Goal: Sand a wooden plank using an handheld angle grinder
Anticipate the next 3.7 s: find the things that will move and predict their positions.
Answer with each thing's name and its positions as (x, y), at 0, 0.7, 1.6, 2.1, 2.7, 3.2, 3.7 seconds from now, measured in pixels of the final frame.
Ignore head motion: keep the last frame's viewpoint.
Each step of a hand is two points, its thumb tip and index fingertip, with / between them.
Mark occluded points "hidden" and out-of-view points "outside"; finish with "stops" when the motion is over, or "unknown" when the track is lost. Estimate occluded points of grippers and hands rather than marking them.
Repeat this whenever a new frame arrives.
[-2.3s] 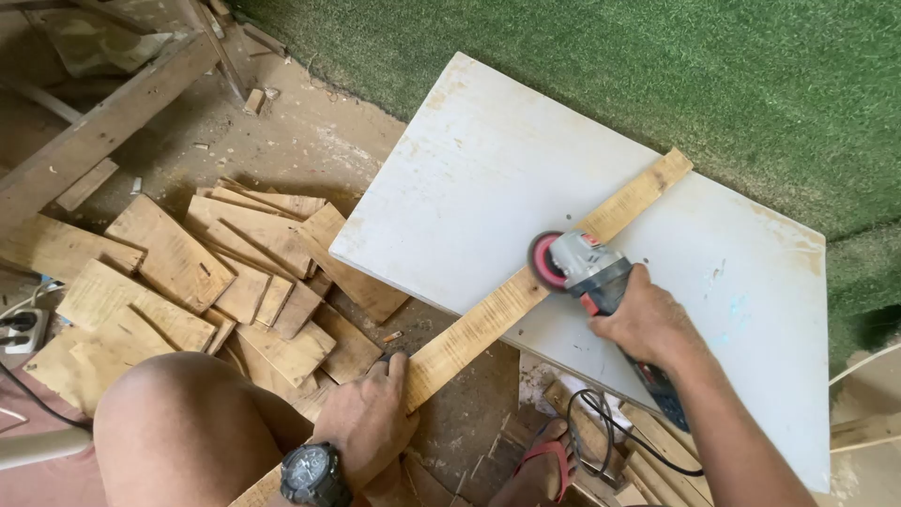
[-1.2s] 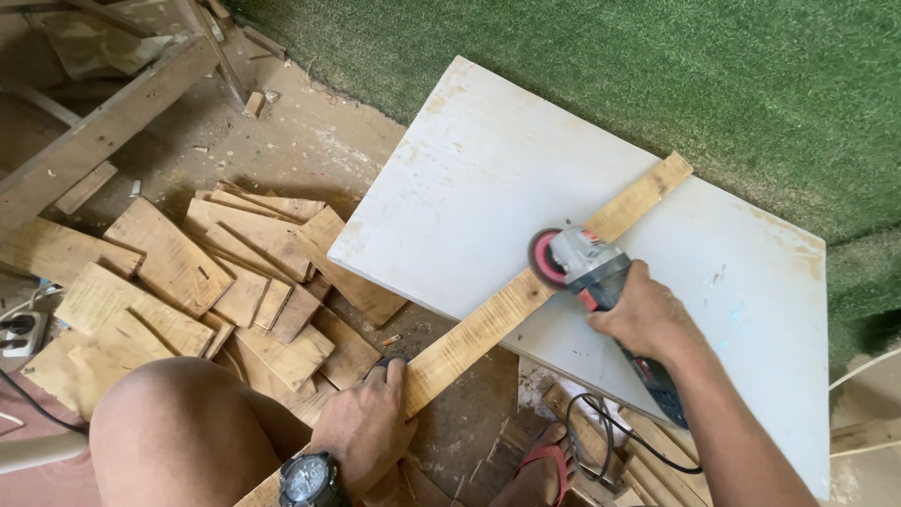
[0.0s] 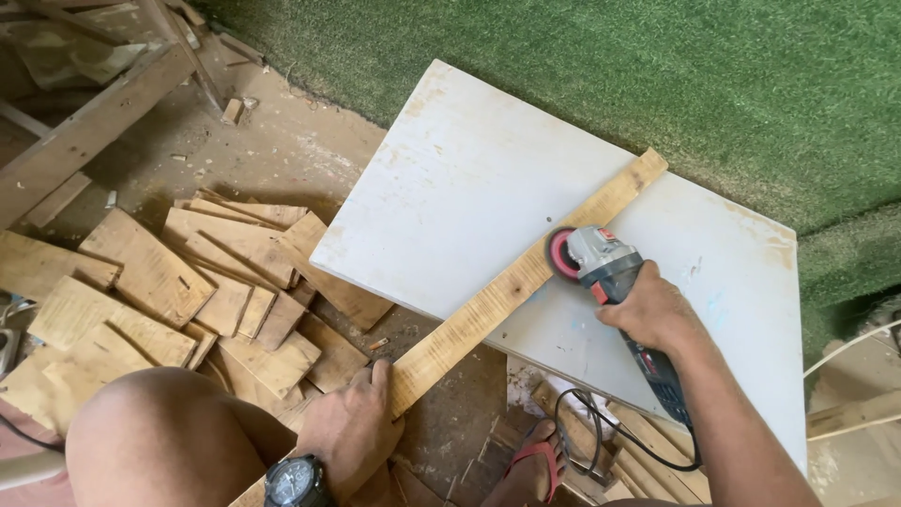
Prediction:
long wooden plank: (459, 335) (455, 334) (440, 342) (447, 336) (457, 329) (439, 346) (460, 327)
angle grinder with pink disc: (619, 284) (623, 275) (621, 297) (563, 323) (580, 292) (523, 327) (600, 272)
left hand: (400, 415)/(382, 389) (406, 415)/(380, 389) (401, 413)/(380, 357) (319, 480)/(289, 459) (323, 478)/(298, 456) (325, 485)/(294, 461) (326, 487)/(296, 461)
right hand: (597, 314)/(638, 281) (601, 304)/(641, 274) (596, 326)/(632, 292) (544, 365)/(581, 331) (557, 328)/(593, 287) (507, 366)/(547, 328) (578, 301)/(615, 271)

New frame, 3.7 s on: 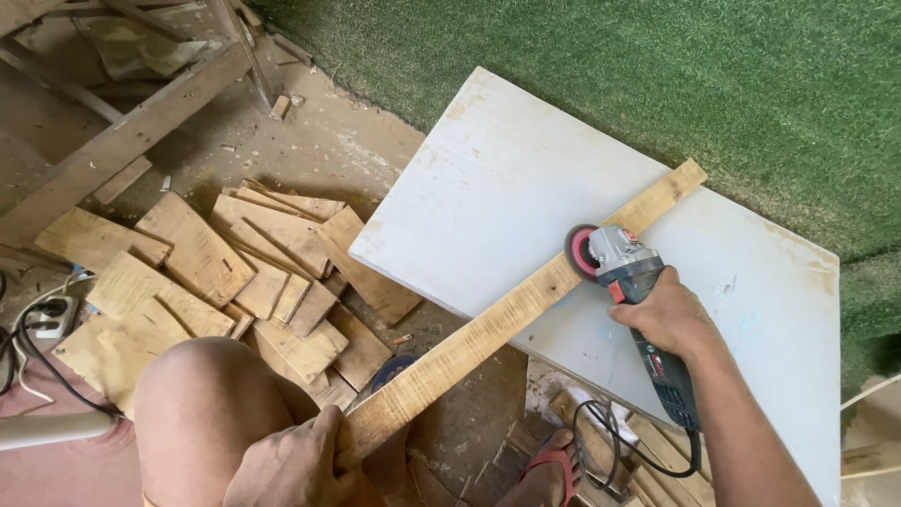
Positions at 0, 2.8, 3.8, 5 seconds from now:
long wooden plank: (493, 328) (219, 180) (466, 322) (468, 343)
angle grinder with pink disc: (636, 284) (766, 375) (838, 431) (590, 335)
left hand: (356, 473)/(329, 444) outside (464, 310)/(448, 291) (417, 392)/(396, 358)
right hand: (613, 312)/(652, 284) (737, 356)/(751, 337) outside/(855, 369) (569, 380)/(601, 340)

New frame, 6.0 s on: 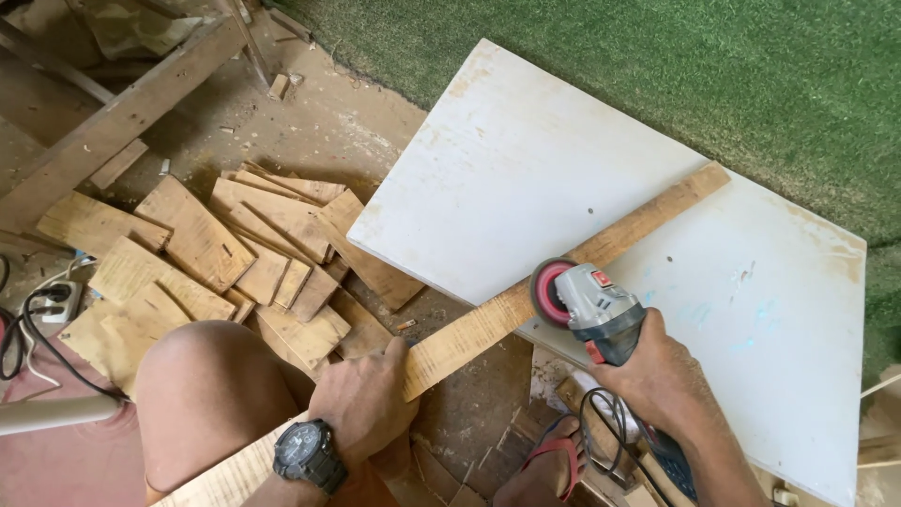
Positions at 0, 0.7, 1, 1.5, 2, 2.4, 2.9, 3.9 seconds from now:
angle grinder with pink disc: (611, 324) (591, 324) (609, 305) (609, 314) (631, 305) (583, 335) (596, 305) (580, 345)
left hand: (404, 388)/(394, 375) (387, 382)/(396, 374) (388, 383)/(396, 369) (387, 388)/(393, 368) (385, 386)/(395, 369) (386, 385)/(395, 357) (386, 381)/(396, 352) (402, 386)/(391, 375)
right hand: (588, 359)/(636, 335) (569, 363)/(613, 326) (586, 342)/(630, 311) (584, 357)/(634, 308) (601, 345)/(653, 316) (560, 372)/(606, 335) (574, 349)/(619, 304) (559, 379)/(603, 341)

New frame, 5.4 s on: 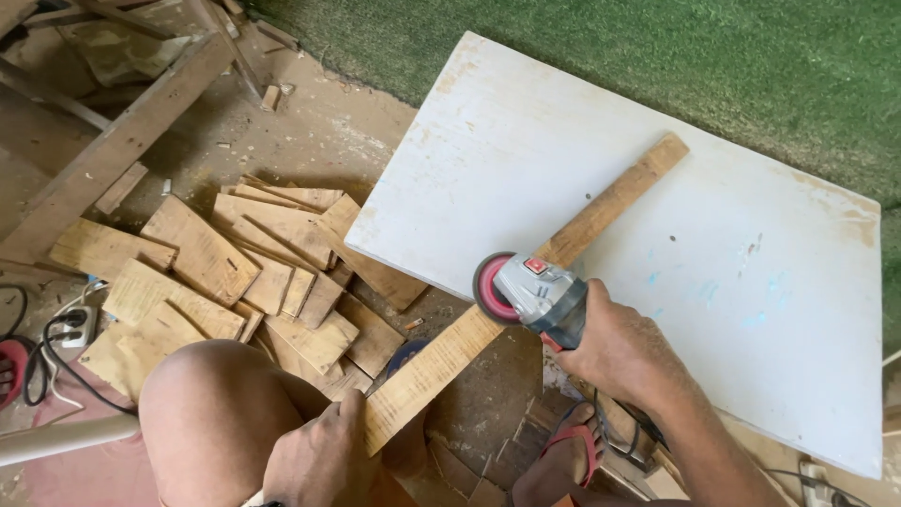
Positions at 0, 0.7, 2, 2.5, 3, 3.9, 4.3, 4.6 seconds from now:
long wooden plank: (458, 345) (459, 337) (461, 336) (458, 339) (459, 340) (471, 370) stops
angle grinder with pink disc: (555, 310) (625, 265) (596, 292) (577, 302) (653, 271) (589, 316) (649, 283) (624, 303)
left hand: (356, 443)/(351, 426) (377, 446)/(347, 421) (431, 387)/(409, 369) (433, 395)/(409, 375) (408, 427)/(380, 407) (451, 427)/(418, 364) (448, 426)/(421, 363) (448, 428)/(420, 384)
right hand: (549, 352)/(586, 299) (604, 307)/(647, 265) (577, 336)/(618, 288) (563, 351)/(604, 291) (628, 310)/(674, 275) (571, 359)/(613, 323) (627, 324)/(672, 284) (604, 349)/(648, 296)

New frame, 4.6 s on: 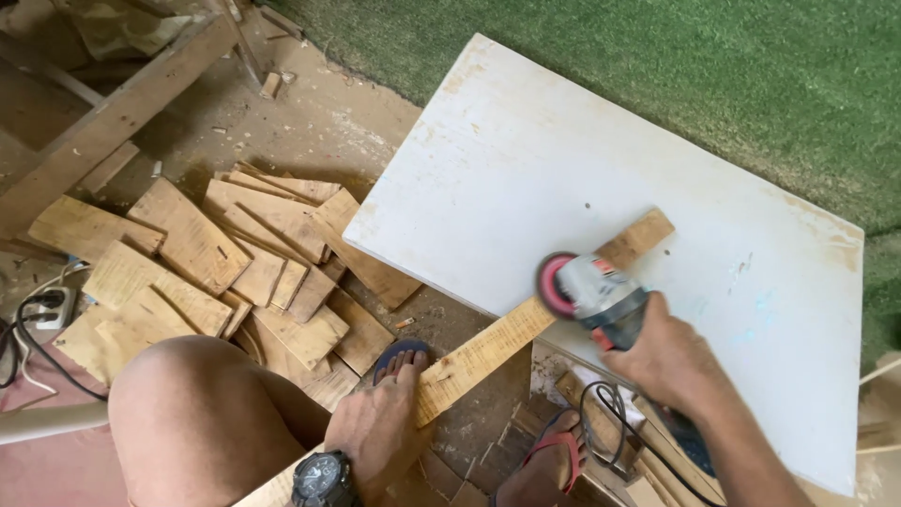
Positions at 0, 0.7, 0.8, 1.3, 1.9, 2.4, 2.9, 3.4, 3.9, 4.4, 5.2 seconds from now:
long wooden plank: (467, 366) (469, 361) (468, 360) (468, 359) (469, 357) (469, 357) (469, 356) (469, 354) (476, 347) (476, 351) (486, 341)
angle grinder with pink disc: (617, 310) (672, 280) (649, 290) (670, 278) (622, 302) (638, 307) (670, 303) (596, 326) (686, 263) (657, 268) (692, 254)
left hand: (436, 427)/(410, 382) (430, 427)/(406, 388) (431, 427)/(408, 380) (432, 423)/(406, 389) (430, 420)/(404, 382) (432, 423)/(408, 378) (430, 422)/(409, 377) (423, 416)/(410, 363) (382, 405)/(395, 389) (407, 440)/(381, 405) (389, 413)/(377, 403)
right hand: (595, 355)/(640, 304) (643, 317)/(687, 283) (624, 332)/(663, 288) (644, 313)/(687, 280) (609, 344)/(643, 292) (618, 348)/(663, 299) (643, 338)/(688, 307) (576, 358)/(620, 323) (657, 295)/(704, 268) (638, 307)/(677, 269) (664, 280)/(711, 256)

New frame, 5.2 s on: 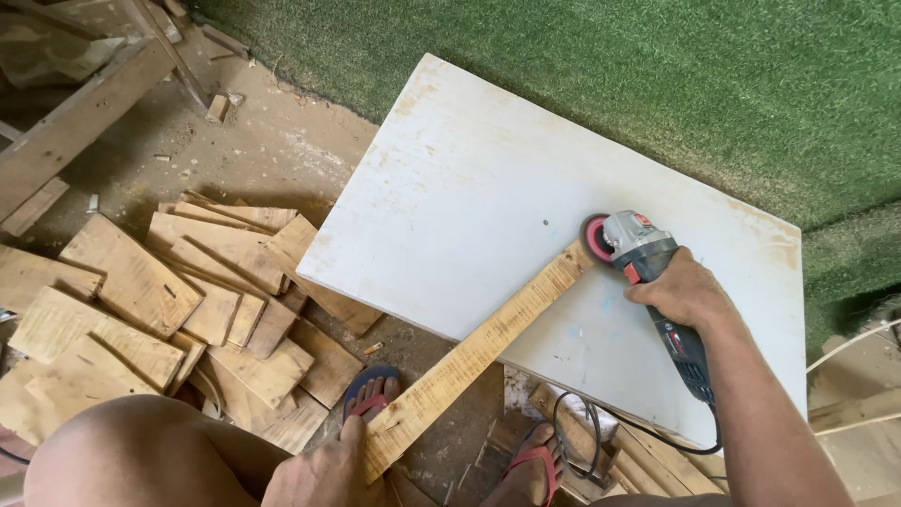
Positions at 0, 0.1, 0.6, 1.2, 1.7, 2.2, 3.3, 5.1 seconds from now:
angle grinder with pink disc: (652, 268) (654, 265) (656, 267) (647, 269) (669, 268) (657, 292) (630, 312) (651, 258)
left hand: (362, 451)/(349, 442) (354, 449)/(348, 443) (349, 436)/(346, 443) (355, 436)/(347, 442) (358, 450)/(348, 440) (369, 457)/(346, 436) (381, 471)/(353, 443) unknown
right hand: (627, 295)/(669, 268) (630, 292)/(672, 267) (630, 293)/(665, 269) (623, 300)/(660, 268) (642, 294)/(686, 274) (634, 320)/(676, 292) (614, 350)/(649, 318) (631, 283)/(669, 258)

